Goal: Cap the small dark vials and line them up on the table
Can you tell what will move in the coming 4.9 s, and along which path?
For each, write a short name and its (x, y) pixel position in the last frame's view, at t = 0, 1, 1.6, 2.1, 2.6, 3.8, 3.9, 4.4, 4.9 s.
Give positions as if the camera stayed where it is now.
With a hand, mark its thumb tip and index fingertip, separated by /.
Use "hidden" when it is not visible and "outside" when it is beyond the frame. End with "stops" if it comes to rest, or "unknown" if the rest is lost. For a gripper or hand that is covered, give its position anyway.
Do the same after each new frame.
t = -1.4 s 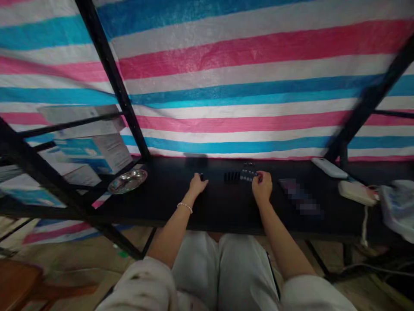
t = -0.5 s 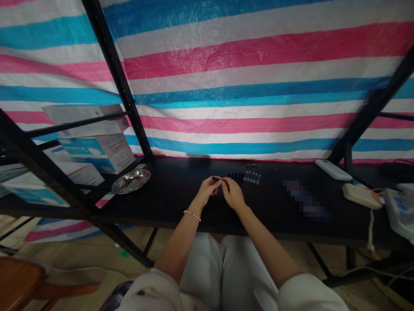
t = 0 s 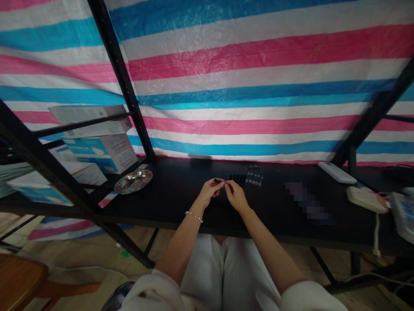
small dark vial: (217, 181) (215, 182) (208, 179) (210, 180) hidden (227, 179) stops
clear vial cap: (223, 181) (221, 182) (231, 178) (272, 173) (266, 181) stops
left hand: (224, 183)/(224, 182) (224, 184)/(223, 184) (215, 177)/(214, 181) (216, 179)/(216, 180) unknown
right hand: (226, 186)/(223, 186) (225, 187)/(222, 185) (233, 182)/(232, 182) (268, 177)/(270, 176) (264, 185)/(264, 185) (267, 183)/(270, 182) (267, 183)/(269, 181) (267, 183)/(268, 181) (278, 180)/(282, 175)

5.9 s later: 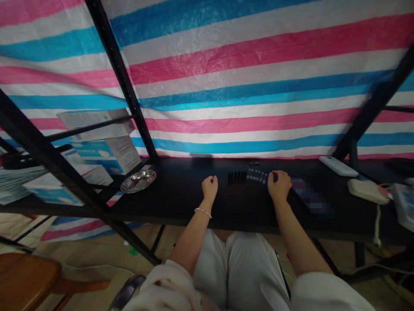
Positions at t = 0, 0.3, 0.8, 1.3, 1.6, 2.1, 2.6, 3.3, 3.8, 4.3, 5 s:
small dark vial: (229, 177) (229, 177) (228, 175) (222, 173) (220, 175) (220, 176) (221, 176) (223, 176) (225, 176) (228, 178) (228, 178)
clear vial cap: (265, 178) (264, 177) (264, 176) (264, 176) (268, 174) (257, 172) (231, 176) stops
left hand: (215, 177)/(214, 185) (216, 176)/(215, 186) (230, 179)/(227, 174) (226, 173)/(223, 172) (223, 175)/(219, 174) (223, 175)/(219, 176) (224, 175)/(218, 176) (224, 175)/(220, 177) (225, 176)/(221, 177) (228, 178)/(224, 178) (228, 179)/(226, 180)
right hand: (272, 175)/(273, 173) (265, 177)/(267, 174) (265, 176)/(267, 175) (265, 177)/(266, 176) (268, 173)/(270, 173) (257, 174)/(257, 171) (234, 176)/(231, 173) (231, 180)/(228, 177) (231, 181)/(231, 178) (233, 184)/(232, 179) (233, 186)/(232, 177)

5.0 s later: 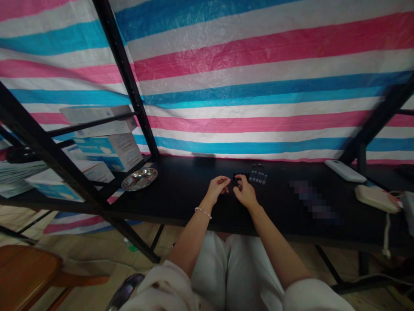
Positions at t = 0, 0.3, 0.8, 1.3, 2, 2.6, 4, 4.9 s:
left hand: (231, 181)/(229, 181) (233, 182)/(231, 180) (233, 182)/(232, 181) (233, 182)/(231, 182) (232, 183)/(231, 180) (220, 178)/(220, 177) stops
right hand: (236, 187)/(235, 178) (235, 187)/(235, 178) (236, 187)/(234, 178) (235, 184)/(232, 180) (232, 187)/(230, 184) (232, 181)/(232, 180) (232, 182)/(233, 182) (247, 177)/(247, 175)

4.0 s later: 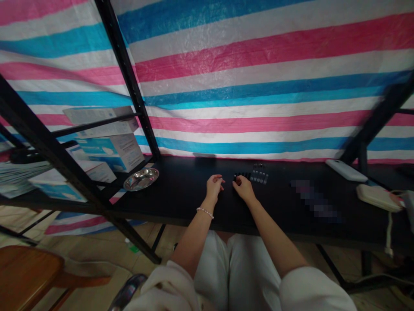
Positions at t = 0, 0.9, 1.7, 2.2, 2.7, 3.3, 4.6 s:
small dark vial: hidden (238, 176) (238, 176) (238, 176) (231, 173) (234, 175) (230, 177)
clear vial cap: (267, 179) (267, 179) (265, 178) (270, 173) (269, 171) (268, 171) (237, 178)
left hand: (222, 179)/(222, 177) (222, 180)/(222, 177) (222, 180)/(222, 177) (222, 178)/(222, 177) (232, 174)/(232, 172) (236, 177)/(236, 174) (228, 176)/(226, 176)
right hand: (234, 182)/(235, 182) (248, 176)/(248, 175) (266, 176)/(267, 174) (270, 174)/(272, 171) (269, 174)/(270, 171) (269, 174)/(269, 171) (238, 182)/(236, 179)

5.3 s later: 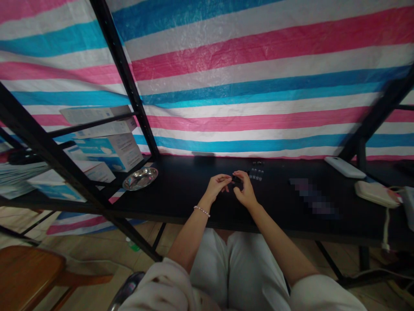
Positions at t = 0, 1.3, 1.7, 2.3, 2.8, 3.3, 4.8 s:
left hand: (232, 180)/(231, 179) (230, 185)/(229, 183) (231, 185)/(229, 184) (232, 186)/(230, 184) (222, 179)/(222, 180) (217, 175)/(217, 178) (215, 165)/(215, 166)
right hand: (237, 188)/(235, 175) (249, 182)/(251, 171) (249, 181)/(250, 172) (249, 181)/(249, 172) (265, 170)/(269, 164) (260, 172)/(261, 168) (266, 169)/(266, 167)

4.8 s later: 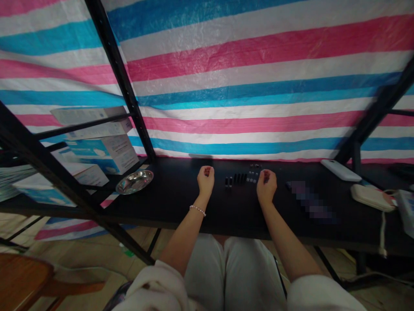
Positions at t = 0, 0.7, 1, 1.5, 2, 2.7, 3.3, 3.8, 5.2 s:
small dark vial: (235, 179) (235, 179) (235, 179) (235, 177) (236, 177) (236, 169) (237, 172) (235, 173) (227, 184)
clear vial cap: (263, 174) (260, 173) (260, 172) (259, 173) (259, 172) (249, 173) (242, 176) (240, 176) (231, 184)
left hand: (212, 168)/(211, 169) (228, 164)/(226, 162) (229, 165)/(228, 164) (236, 173)/(235, 172) (236, 175)/(235, 172) (236, 165)/(235, 165) (237, 168)/(235, 168) (235, 170)/(233, 170) (228, 186)/(227, 184)
right hand: (263, 173)/(264, 171) (260, 173)/(260, 171) (259, 173)/(259, 171) (259, 174)/(258, 171) (259, 174)/(259, 171) (249, 176)/(247, 172) (242, 179)/(241, 176) (242, 180)/(241, 177) (232, 190)/(230, 181)

